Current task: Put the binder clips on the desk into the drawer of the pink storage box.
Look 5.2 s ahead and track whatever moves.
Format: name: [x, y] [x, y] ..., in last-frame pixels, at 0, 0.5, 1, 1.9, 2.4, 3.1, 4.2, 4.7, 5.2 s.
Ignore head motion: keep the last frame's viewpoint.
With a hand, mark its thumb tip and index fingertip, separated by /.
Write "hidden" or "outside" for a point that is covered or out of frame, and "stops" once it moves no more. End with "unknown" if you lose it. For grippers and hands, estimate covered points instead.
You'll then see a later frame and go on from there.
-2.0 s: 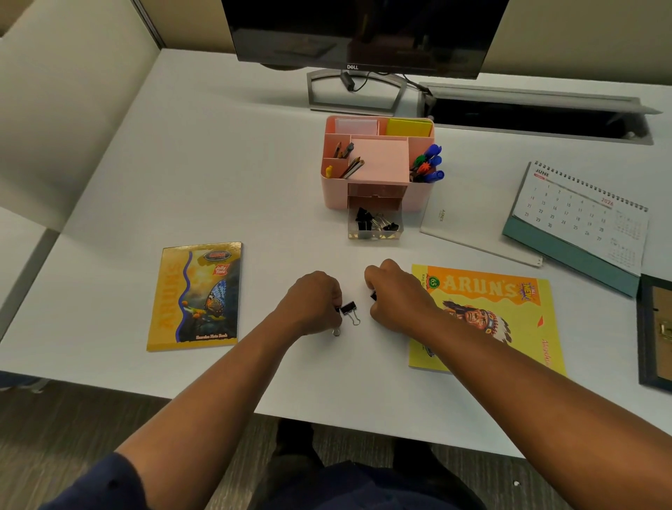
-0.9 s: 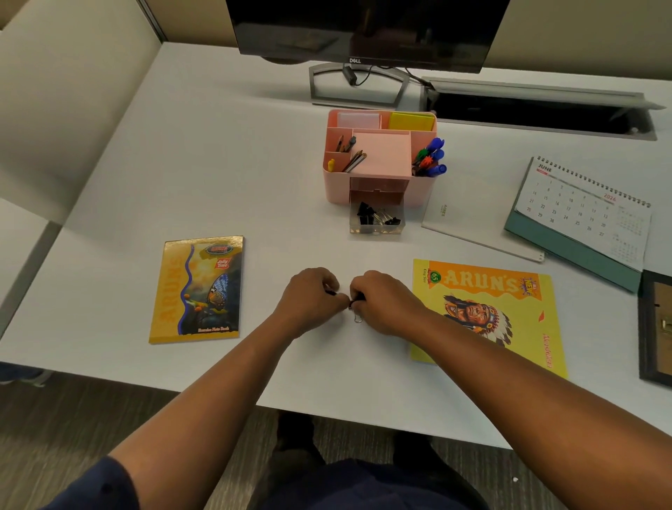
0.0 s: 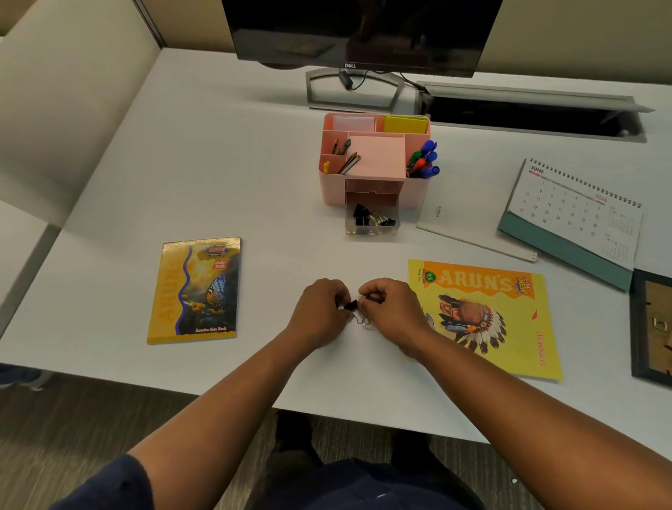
black binder clips: [354, 306] [343, 284] [362, 276] [393, 219] [372, 208] hidden [372, 204] [372, 204] hidden
clear plastic drawer: [373, 217] [373, 217] [373, 217] [373, 217] [373, 217] [373, 217] [371, 213] [371, 208] [372, 198]
left hand: [349, 314]/[346, 304] [345, 288]/[347, 290] [346, 252]/[367, 264] [361, 240]/[362, 220] [355, 234]/[360, 217] [371, 237]/[377, 202] [360, 225]/[346, 205] [362, 214]/[320, 173] [350, 199]/[324, 183]
right hand: [361, 302]/[359, 291] [363, 279]/[370, 273] [369, 255]/[357, 259] [396, 198]/[391, 199] [388, 198]/[388, 201] [387, 230]/[389, 208] [392, 228]/[405, 215] [386, 216]/[433, 171] [394, 198]/[423, 176]

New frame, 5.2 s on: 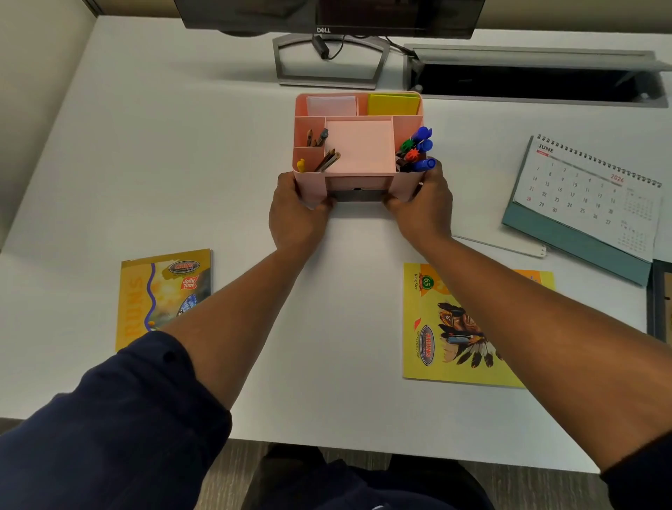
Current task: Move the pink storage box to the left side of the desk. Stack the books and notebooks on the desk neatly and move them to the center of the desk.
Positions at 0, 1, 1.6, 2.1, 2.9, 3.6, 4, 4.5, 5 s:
clear plastic drawer: [358, 195] [356, 195] [211, 174] [171, 134] [178, 124] stops
pink storage box: [359, 149] [359, 150] [211, 125] [166, 92] [169, 81] stops
small butterfly notebook: [164, 302] [164, 302] [164, 302] [164, 302] [164, 302] [164, 302] [164, 302] [217, 333] [306, 331]
left hand: [332, 197]/[301, 179] [287, 135]/[309, 133] [134, 100]/[157, 95] [97, 73]/[119, 69] [92, 72]/[122, 67] [155, 180]/[167, 172] [197, 276]/[183, 248] [237, 327]/[170, 300] [289, 315]/[276, 298]
right hand: [383, 193]/[416, 164] [432, 140]/[408, 139] [285, 114]/[256, 117] [228, 78]/[204, 81] [230, 70]/[207, 73] [252, 173]/[258, 162] [253, 262]/[254, 238] [273, 326]/[275, 285] [340, 341]/[354, 294]

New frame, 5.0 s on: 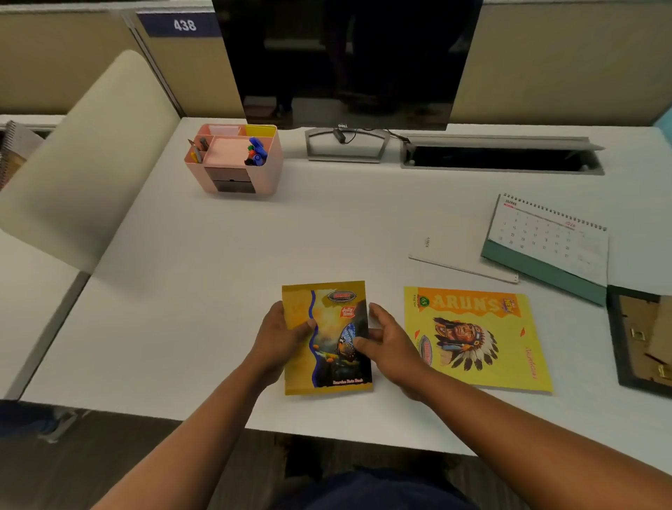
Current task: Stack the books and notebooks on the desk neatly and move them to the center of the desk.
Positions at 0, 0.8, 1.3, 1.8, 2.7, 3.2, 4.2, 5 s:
small butterfly notebook: [327, 336] [508, 340] [490, 349] [477, 345] [463, 314] [465, 324] [456, 327] [489, 334]
large yellow Arun's notebook: [474, 336] [445, 335] [442, 356] [456, 338] stops
white spiral notepad: [457, 245] [457, 245] [457, 245] [445, 246] [360, 271] [350, 278] [351, 292] [406, 325]
left hand: [314, 320]/[304, 308] [443, 311]/[438, 285] [443, 341]/[424, 303] [446, 284]/[434, 256] [380, 320]/[362, 325] [403, 298]/[399, 297] [351, 266]/[348, 261] [415, 296]/[417, 291]
right hand: [354, 341]/[366, 307] [534, 359]/[528, 347] [525, 364]/[519, 353] [514, 355]/[517, 345] [497, 314]/[496, 307] [497, 339]/[495, 326] [488, 337]/[489, 320] [516, 355]/[517, 338]

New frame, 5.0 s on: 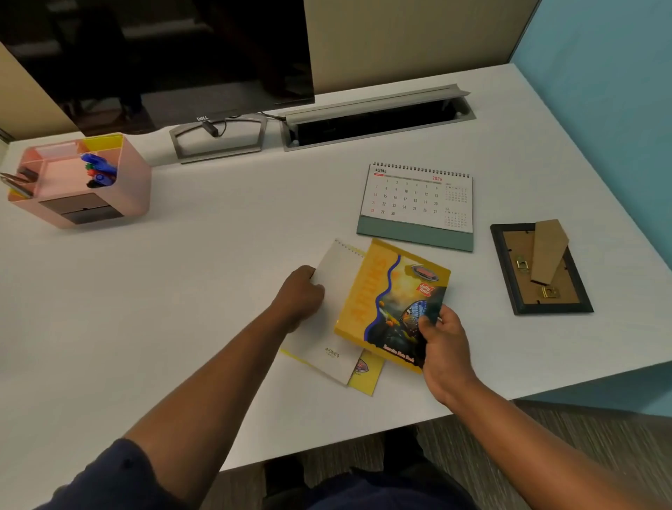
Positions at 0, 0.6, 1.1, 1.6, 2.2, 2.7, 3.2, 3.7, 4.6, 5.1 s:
small butterfly notebook: [394, 304] [352, 309] [352, 311] [349, 310] [351, 306] [349, 308] [352, 309] [353, 311] [350, 326] [348, 333]
large yellow Arun's notebook: [365, 373] [365, 373] [365, 373] [365, 373] [365, 373] [365, 373] [365, 373] [356, 321] [353, 336] [351, 343]
white spiral notepad: [328, 312] [331, 364] [331, 366] [329, 365] [334, 361] [335, 364] [338, 365] [340, 366] [319, 378] [310, 380]
left hand: [317, 286]/[320, 280] [322, 291]/[319, 296] [323, 300]/[319, 303] [320, 295]/[311, 307] [315, 288]/[315, 287] [319, 291]/[313, 282] [329, 297]/[314, 285] [327, 299]/[314, 284] [319, 309]/[314, 298] [323, 312]/[321, 296]
right hand: [420, 318]/[417, 302] [354, 338]/[384, 313] [359, 325]/[379, 322] [370, 318]/[376, 306] [382, 320]/[380, 301] [359, 319]/[381, 304] [380, 303]/[415, 289] [383, 305]/[402, 293] [366, 308]/[388, 276] [371, 317]/[391, 296]

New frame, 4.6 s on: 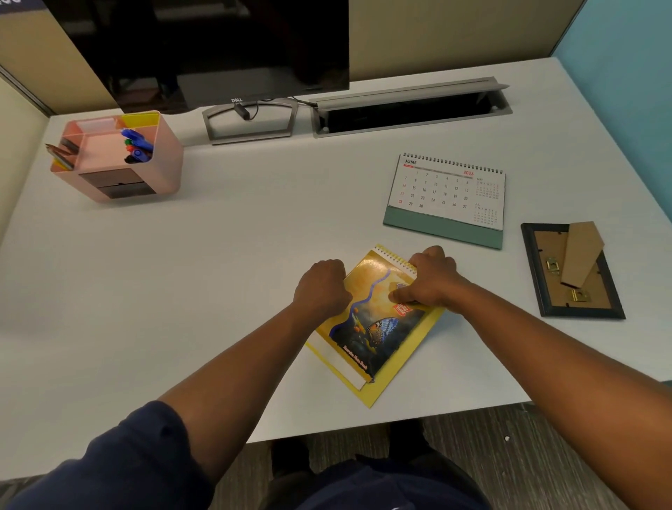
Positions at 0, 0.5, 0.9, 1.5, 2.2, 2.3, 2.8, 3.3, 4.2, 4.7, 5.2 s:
small butterfly notebook: [372, 315] [370, 322] [374, 347] [390, 365] [392, 338] [389, 319] [313, 218] [259, 174] [254, 167] stops
large yellow Arun's notebook: [375, 325] [373, 331] [375, 356] [390, 375] [392, 346] [389, 327] [309, 222] [254, 175] [252, 169] stops
white spiral notepad: [339, 364] [331, 364] [317, 370] [325, 367] [326, 342] [321, 329] [251, 218] [208, 170] [206, 152] stops
left hand: [342, 297]/[338, 285] [346, 299]/[345, 283] [358, 314]/[369, 299] [388, 330]/[401, 318] [389, 308]/[384, 266] [374, 284]/[344, 232] [270, 227]/[274, 217] [225, 175]/[217, 169] [218, 164]/[205, 154] [255, 193]/[236, 171] [256, 193]/[235, 169]
right hand: [389, 299]/[412, 269] [394, 308]/[415, 288] [404, 348]/[435, 348] [420, 379]/[444, 388] [433, 351]/[435, 334] [430, 325]/[431, 307] [349, 213]/[351, 204] [290, 167]/[297, 167] [281, 159]/[299, 152] [274, 188]/[289, 162] [273, 190]/[289, 162]

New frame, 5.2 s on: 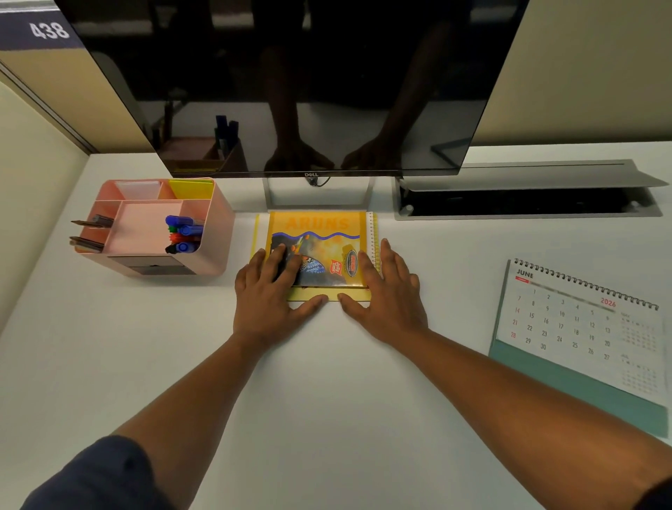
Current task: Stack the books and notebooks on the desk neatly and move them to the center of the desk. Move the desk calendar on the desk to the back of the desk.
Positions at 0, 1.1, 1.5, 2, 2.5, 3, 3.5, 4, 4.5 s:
white spiral notepad: [262, 233] [262, 235] [262, 235] [263, 250] stops
desk calendar: [581, 341] [581, 341] [581, 341] [581, 341] [581, 341] [581, 342] [575, 356] [644, 341] [578, 368]
left hand: [321, 297]/[296, 256] [321, 297]/[298, 258] [321, 296]/[298, 258] [324, 305]/[299, 261] [499, 375]/[467, 327] [570, 325]/[538, 351] [556, 327]/[538, 331] [582, 282]/[599, 320] [505, 324]/[543, 329]
right hand: [344, 294]/[365, 254] [339, 296]/[360, 254] [339, 298]/[360, 254] [353, 316]/[382, 264] [543, 389]/[562, 355] [657, 403]/[654, 383] outside outside outside

